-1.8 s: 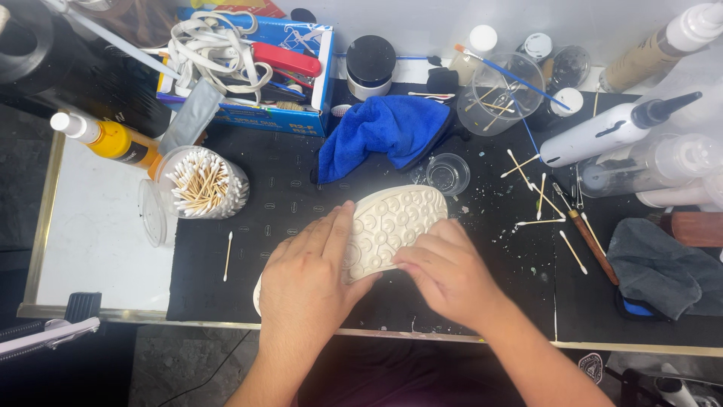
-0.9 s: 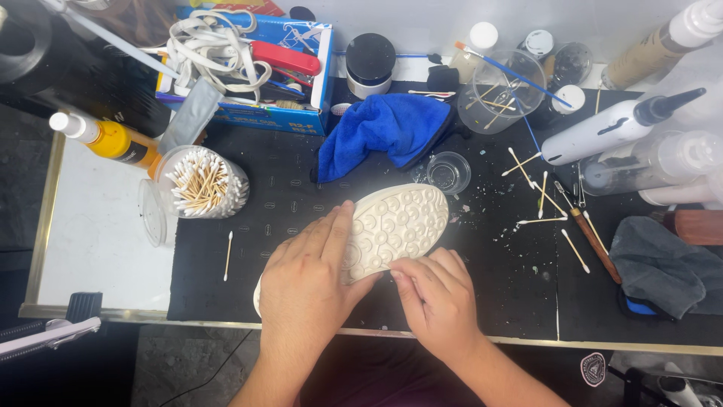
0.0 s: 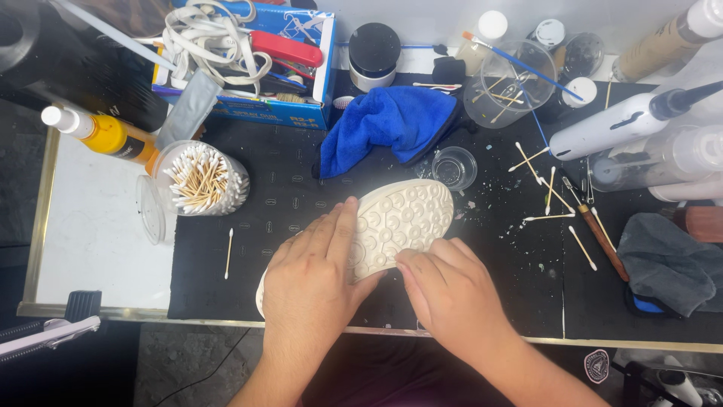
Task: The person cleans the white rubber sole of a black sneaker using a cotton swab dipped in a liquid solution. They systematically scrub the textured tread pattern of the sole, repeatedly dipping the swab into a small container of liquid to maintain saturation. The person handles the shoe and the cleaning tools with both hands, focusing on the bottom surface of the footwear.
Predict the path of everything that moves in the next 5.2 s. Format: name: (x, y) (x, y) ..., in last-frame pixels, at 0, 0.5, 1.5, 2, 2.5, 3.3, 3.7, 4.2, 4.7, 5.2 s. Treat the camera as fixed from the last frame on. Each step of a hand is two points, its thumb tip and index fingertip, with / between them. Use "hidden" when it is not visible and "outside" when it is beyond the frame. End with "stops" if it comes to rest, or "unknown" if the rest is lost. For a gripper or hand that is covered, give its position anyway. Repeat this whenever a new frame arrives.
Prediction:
black sneaker with white stripes and sole: (367, 236) (368, 240) (369, 241) (369, 241) (374, 251) stops
wooden cotton swab: hidden hidden hidden (417, 269) (505, 210) (470, 166) (413, 228) (406, 234) (415, 252) (408, 251)
left hand: (376, 279)/(346, 200) (377, 280)/(348, 202) (378, 280)/(350, 204) (378, 280)/(350, 206) (382, 294)/(358, 210) (381, 293)/(360, 213) stops
right hand: (403, 271)/(402, 259) (407, 266)/(401, 259) (415, 262)/(413, 252) (411, 272)/(411, 264) (490, 205)/(507, 206) (468, 167)/(470, 162) (407, 231)/(415, 224) (396, 230)/(406, 230) (403, 249)/(416, 256) (392, 248)/(417, 254)

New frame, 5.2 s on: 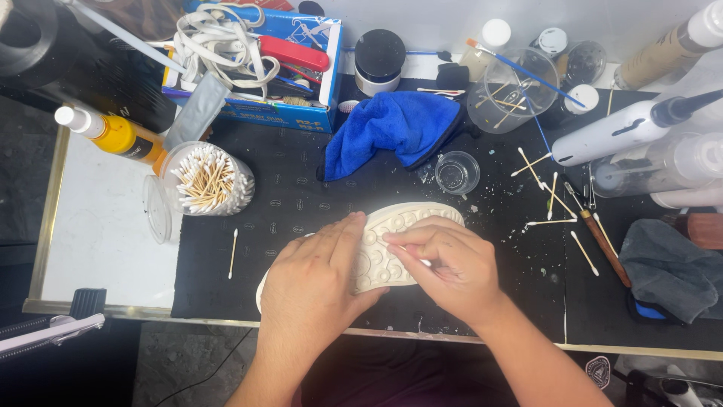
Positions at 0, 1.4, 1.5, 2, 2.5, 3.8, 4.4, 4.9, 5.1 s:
wooden cotton swab: (409, 252) (428, 225) (433, 225) (494, 177) (460, 172) (437, 236) (440, 243) (451, 250) (457, 242)
right hand: (394, 249)/(418, 256) (416, 226)/(434, 226) (418, 228)/(432, 224) (490, 181)/(495, 173) (458, 178)/(462, 171) (424, 231)/(430, 228) (426, 239)/(438, 243) (439, 245)/(457, 255) (440, 233)/(457, 241)

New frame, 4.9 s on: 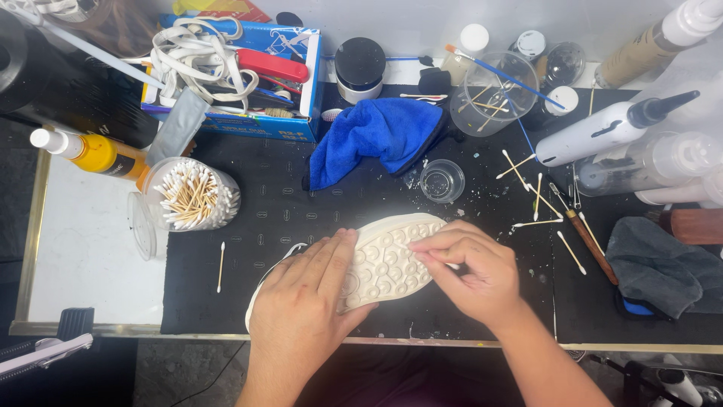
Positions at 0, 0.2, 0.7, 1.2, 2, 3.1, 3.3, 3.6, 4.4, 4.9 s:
black sneaker with white stripes and sole: (359, 266) (360, 266) (359, 265) (342, 267) (336, 270) (344, 264) stops
wooden cotton swab: (435, 258) (440, 250) (423, 241) (440, 210) (441, 204) hidden hidden hidden hidden hidden
wooden cotton swab: (537, 197) (537, 197) (537, 197) (537, 197) (537, 197) (537, 197) (537, 197) (540, 197) (550, 197) (439, 171)
left hand: (370, 308)/(346, 231) (369, 308)/(346, 229) (368, 307)/(345, 228) outside/(352, 369) (319, 334)/(249, 261) (314, 328)/(276, 254) stops
right hand: (423, 253)/(441, 263) (423, 241)/(440, 249) (409, 236)/(428, 241) (425, 212)/(442, 205) (430, 205)/(446, 198) (516, 162)/(520, 138) (513, 221)/(512, 198) (524, 227)/(523, 211) (536, 213)/(543, 198) (447, 177)/(444, 162)

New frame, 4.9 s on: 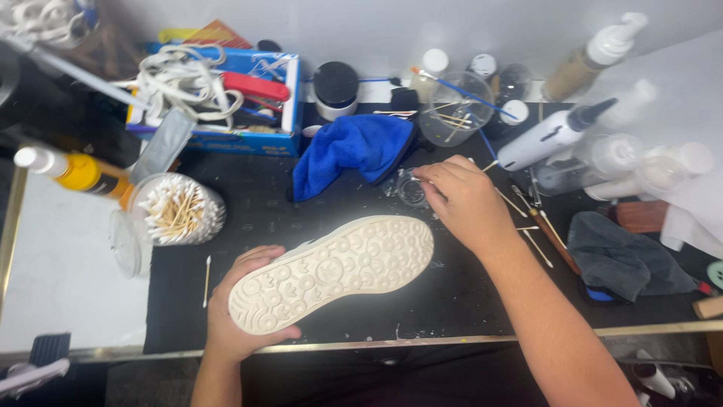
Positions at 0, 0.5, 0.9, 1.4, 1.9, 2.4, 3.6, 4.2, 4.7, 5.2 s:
wooden cotton swab: (416, 177) (411, 239) (352, 282) (347, 283) (360, 272) (354, 258) (362, 274) (351, 264) (359, 254) (415, 182)
right hand: (423, 187)/(420, 174) (419, 239)/(427, 226) (360, 281)/(370, 274) (361, 279)/(361, 277) (366, 271)/(366, 269) (364, 256)/(364, 252) (363, 273)/(373, 272) (353, 264)/(369, 268) (366, 254)/(380, 247) (418, 187)/(419, 181)

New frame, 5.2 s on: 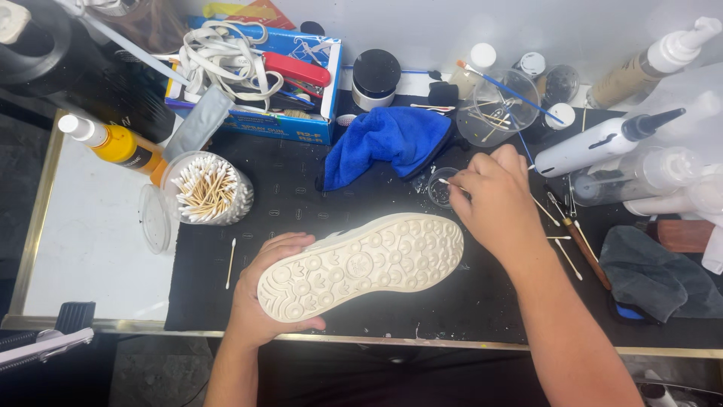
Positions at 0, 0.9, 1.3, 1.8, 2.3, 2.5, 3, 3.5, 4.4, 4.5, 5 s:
black sneaker with white stripes and sole: (360, 263) (362, 261) (362, 261) (368, 259) (362, 259) (363, 256) (365, 250) stops
wooden cotton swab: (452, 184) hidden hidden (477, 180) (439, 183) hidden hidden hidden (365, 275) (363, 278) (337, 288)
left hand: (327, 327)/(301, 250) (327, 327)/(302, 249) (328, 327)/(301, 249) (332, 324)/(304, 242) (329, 321)/(299, 244) (328, 320)/(299, 242) (331, 315)/(292, 235) stops
right hand: (450, 190)/(451, 183) (382, 264)/(376, 249) (384, 263)/(377, 250) (484, 185)/(477, 177) (444, 190)/(440, 179) (412, 251)/(407, 245) (361, 293)/(355, 282) (360, 284)/(361, 284) (364, 276)/(355, 276) (367, 280)/(354, 279) (362, 282)/(338, 282)

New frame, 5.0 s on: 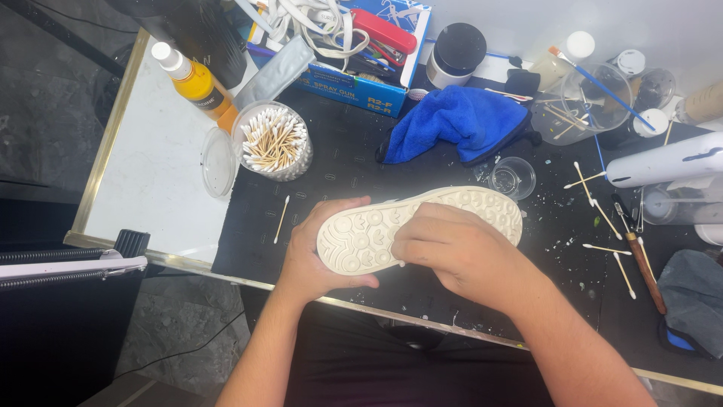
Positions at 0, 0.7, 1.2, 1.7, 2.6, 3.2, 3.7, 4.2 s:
black sneaker with white stripes and sole: (417, 228) (416, 230) (416, 229) (417, 238) (474, 265) (411, 209) (592, 240) (592, 240)
wooden cotton swab: (401, 259) hidden hidden (438, 278) (572, 249) (572, 252) (575, 239) (591, 227)
left hand: (381, 287)/(361, 202) (381, 289)/(360, 203) (383, 289)/(361, 203) (381, 297)/(362, 214) (396, 320)/(395, 246) (363, 306)/(357, 271) unknown
right hand: (425, 258)/(405, 253) (409, 259)/(412, 249) (418, 257)/(407, 254) (423, 278)/(422, 270) (568, 257)/(573, 244) (567, 265)/(581, 247) (571, 251)/(583, 251) (590, 247)/(592, 238)

